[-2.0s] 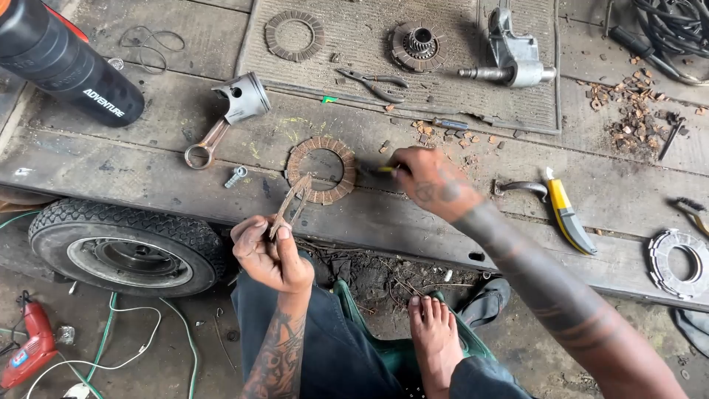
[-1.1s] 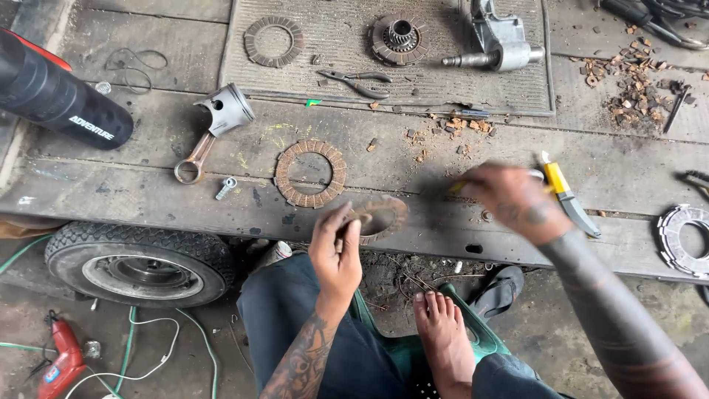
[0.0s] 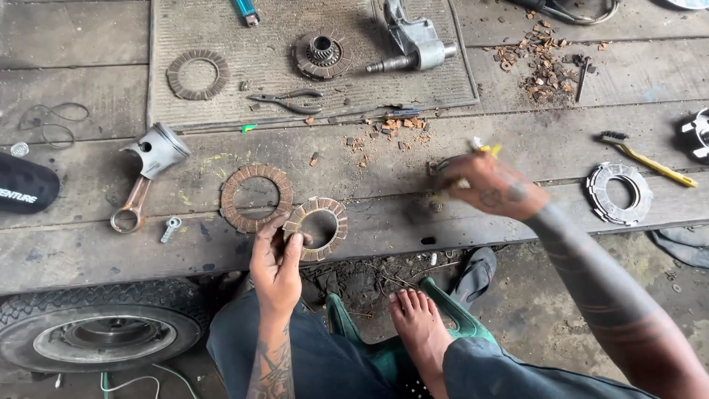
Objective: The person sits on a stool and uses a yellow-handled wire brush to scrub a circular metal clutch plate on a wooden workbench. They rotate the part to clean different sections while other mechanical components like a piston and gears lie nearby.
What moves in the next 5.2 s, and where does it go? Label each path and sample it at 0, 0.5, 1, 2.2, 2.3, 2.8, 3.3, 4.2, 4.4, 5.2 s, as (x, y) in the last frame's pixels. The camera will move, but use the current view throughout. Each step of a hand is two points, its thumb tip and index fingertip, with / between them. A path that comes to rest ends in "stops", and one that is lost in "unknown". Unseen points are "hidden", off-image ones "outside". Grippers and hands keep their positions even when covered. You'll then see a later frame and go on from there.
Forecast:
worn metal clutch plate: (317, 228) (317, 227) (293, 227) (328, 234) (325, 232) (317, 259) (285, 249) (289, 240) (308, 239) (347, 233)
yellow-handled wire brush: (460, 180) (463, 181) (403, 230) (422, 229) (442, 193) (416, 157) (365, 168) (435, 133) (401, 150) (430, 144)
left hand: (295, 238)/(288, 217) (293, 235)/(286, 215) (268, 238)/(259, 219) (341, 254)/(342, 259) (344, 256)/(341, 262) (338, 290)/(338, 294) (303, 282)/(298, 285) (303, 262)/(299, 263) (320, 261)/(316, 262) (367, 254)/(370, 250)
right hand: (447, 192)/(442, 193) (444, 195)/(442, 186) (383, 242)/(381, 234) (409, 243)/(406, 239) (406, 202)/(411, 198) (392, 155)/(394, 154) (351, 165)/(324, 161) (422, 139)/(402, 136) (379, 154)/(368, 133) (424, 129)/(429, 143)

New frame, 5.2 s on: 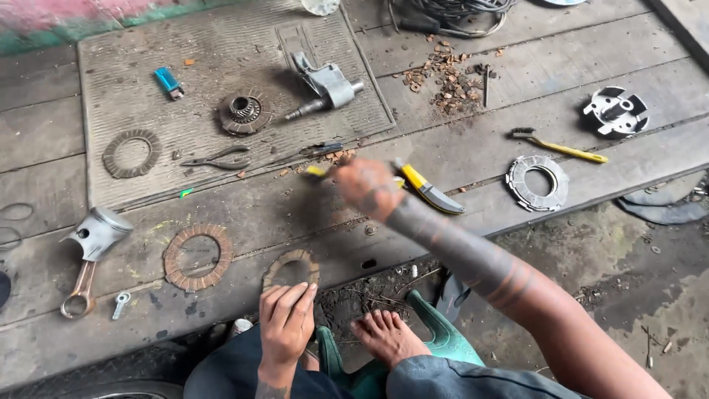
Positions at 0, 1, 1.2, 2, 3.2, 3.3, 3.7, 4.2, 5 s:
worn metal clutch plate: (291, 275) (305, 272) (305, 273) (301, 270) (310, 258) stops
yellow-handled wire brush: (354, 177) (424, 148) (398, 160) (360, 252) (383, 238) (378, 257) (384, 242) (385, 236) (390, 246)
left hand: (315, 291)/(314, 288) (299, 288)/(293, 276) (306, 297)/(290, 277) (325, 299)/(288, 254) (328, 287)/(306, 245) (328, 288)/(306, 246) (328, 286)/(305, 246) (329, 288)/(307, 249) (327, 288)/(308, 252)
right hand: (344, 166)/(355, 176) (398, 152)/(394, 160) (385, 162)/(375, 170) (337, 264)/(339, 261) (358, 259)/(354, 253) (357, 271)/(351, 266) (361, 259)/(351, 253) (359, 258)/(348, 249) (369, 266)/(353, 255)

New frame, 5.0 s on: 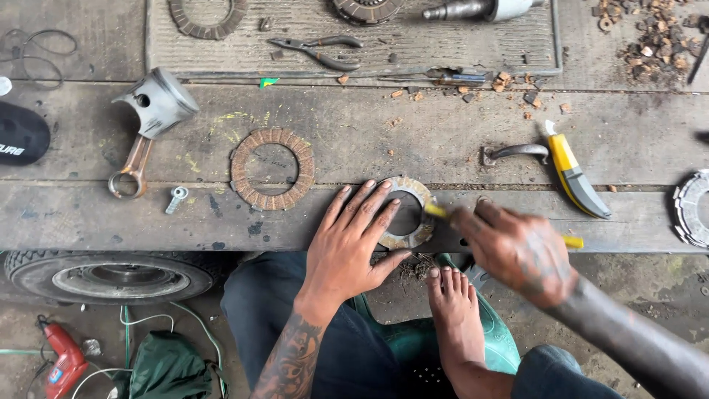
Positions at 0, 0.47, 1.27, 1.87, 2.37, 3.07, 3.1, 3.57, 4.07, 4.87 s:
worn metal clutch plate: (401, 213) (412, 202) (404, 209) (398, 211) (402, 225) (405, 212) stops
yellow-handled wire brush: (503, 226) (472, 183) (524, 225) (482, 245) (488, 243) (504, 217) (502, 223) (504, 220) (509, 211) (512, 208)
left hand: (414, 254)/(399, 203) (426, 248)/(408, 192) (415, 248)/(401, 199) (409, 248)/(399, 201) (390, 262)/(413, 207) (408, 253)/(406, 196) (407, 253)/(407, 196) (421, 251)/(405, 194) (420, 247)/(398, 188) (400, 260)/(412, 200)
right hand: (467, 240)/(447, 220) (440, 272)/(436, 264) (484, 218)/(467, 217) (452, 234)/(439, 225) (450, 241)/(438, 231) (458, 223)/(448, 208) (457, 228)/(445, 214) (463, 224)/(448, 212) stops

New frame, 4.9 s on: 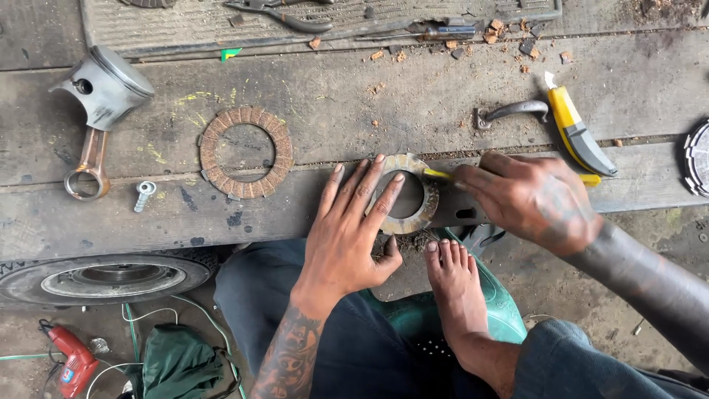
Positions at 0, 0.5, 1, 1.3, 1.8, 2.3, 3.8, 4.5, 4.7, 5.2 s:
worn metal clutch plate: (400, 194) (400, 191) (397, 196) (389, 199) (390, 191) (392, 192) (403, 177) (388, 178) (372, 189) (377, 188)
yellow-handled wire brush: (512, 176) (511, 174) (515, 180) (493, 187) (489, 195) (489, 191) (505, 173) (496, 190) (511, 166) (498, 178)
left hand: (395, 241)/(403, 176) (387, 234)/(403, 177) (380, 235)/(405, 185) (376, 232)/(401, 186) (373, 232)/(399, 181) (373, 233)/(400, 181) (368, 201)/(387, 194) (384, 208)/(375, 190) (366, 207)/(358, 193) unknown
right hand: (465, 195)/(445, 181) (467, 192)/(449, 180) (473, 200)/(465, 191) (456, 196)/(452, 187) (455, 201)/(451, 193) (457, 198)/(450, 189) (459, 177)/(457, 177) (464, 190)/(461, 187) (473, 165)/(479, 169) (460, 185)/(464, 181)

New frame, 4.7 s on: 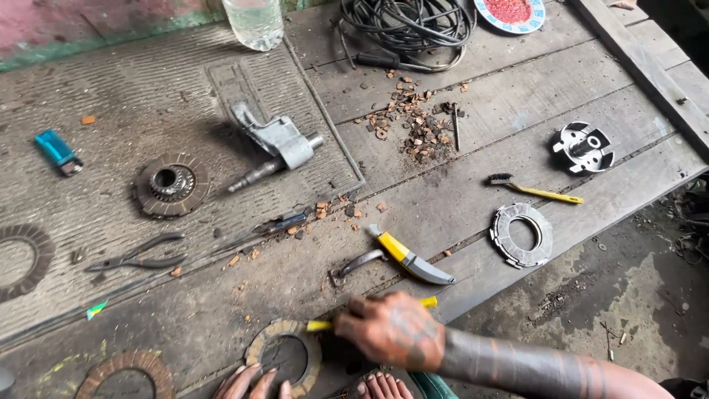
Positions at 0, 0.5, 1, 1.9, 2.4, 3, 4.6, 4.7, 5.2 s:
worn metal clutch plate: (284, 358) (285, 360) (286, 363) (280, 365) (280, 364) (280, 365) (295, 366) (295, 372) (295, 363)
yellow-handled wire brush: (372, 315) (368, 327) (361, 323) (370, 365) (371, 354) (373, 330) (632, 216) (569, 341) (362, 302)
right hand: (340, 329)/(350, 326) (338, 348)/(341, 342) (325, 340)/(338, 335) (340, 389)/(332, 375) (338, 375)/(331, 364) (341, 352)/(336, 341) (582, 260)/(561, 234) (511, 365)/(505, 339) (344, 336)/(334, 323)

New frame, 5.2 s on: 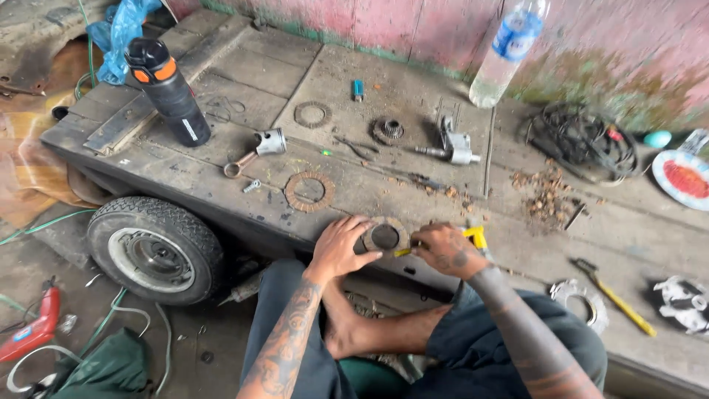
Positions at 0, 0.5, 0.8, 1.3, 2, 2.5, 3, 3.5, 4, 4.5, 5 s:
yellow-handled wire brush: (438, 242) (438, 231) (443, 230) (446, 227) (432, 242) (428, 243) (436, 240) (442, 232) stops
right hand: (415, 250)/(413, 243) (412, 236)/(413, 230) (414, 234)/(417, 232) (417, 235)/(420, 230) (407, 248)/(412, 245) (408, 245)/(410, 243) (413, 243)/(418, 244) (417, 241)/(418, 238) (419, 238)/(420, 236) stops

